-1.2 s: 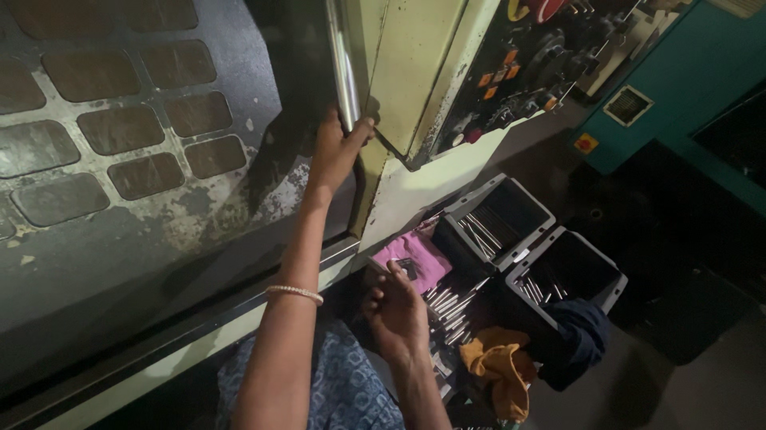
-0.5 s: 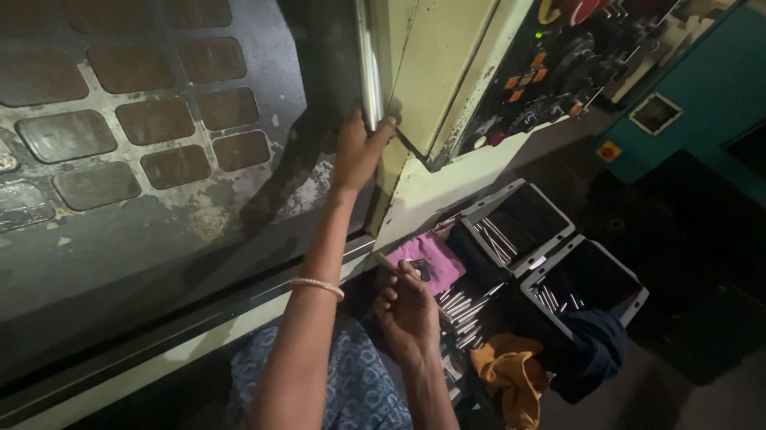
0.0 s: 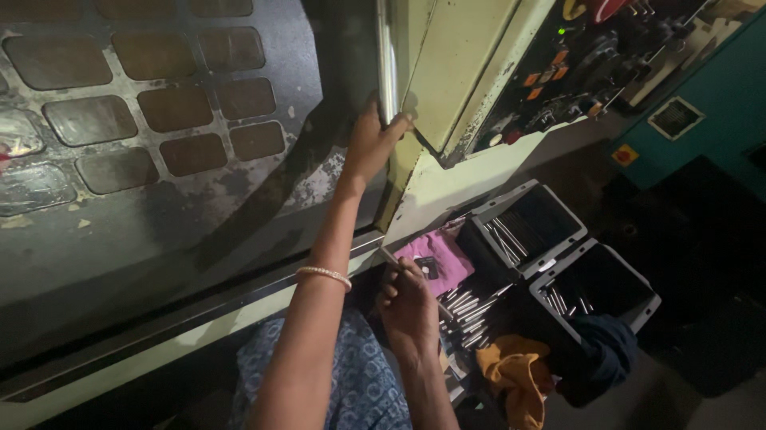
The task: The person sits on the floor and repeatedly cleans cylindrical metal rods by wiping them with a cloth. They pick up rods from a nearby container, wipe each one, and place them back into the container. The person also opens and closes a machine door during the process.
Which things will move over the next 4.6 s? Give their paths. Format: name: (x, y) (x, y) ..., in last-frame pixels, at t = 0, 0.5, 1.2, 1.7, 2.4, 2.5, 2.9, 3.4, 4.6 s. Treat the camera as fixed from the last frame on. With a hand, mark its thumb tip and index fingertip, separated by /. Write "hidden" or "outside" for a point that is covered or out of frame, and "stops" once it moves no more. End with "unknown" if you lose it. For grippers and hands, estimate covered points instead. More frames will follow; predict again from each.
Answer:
cylindrical metal rod: (418, 283) (420, 284) (419, 285) (422, 283) (425, 271) (425, 272) (424, 277) (426, 285) (436, 294)
right hand: (408, 274)/(404, 262) (416, 275)/(410, 263) (414, 276)/(408, 264) (418, 268)/(406, 257) (431, 259)/(408, 251) (432, 258)/(407, 253) (431, 266)/(409, 257) (425, 273)/(411, 265) (445, 275)/(429, 268)

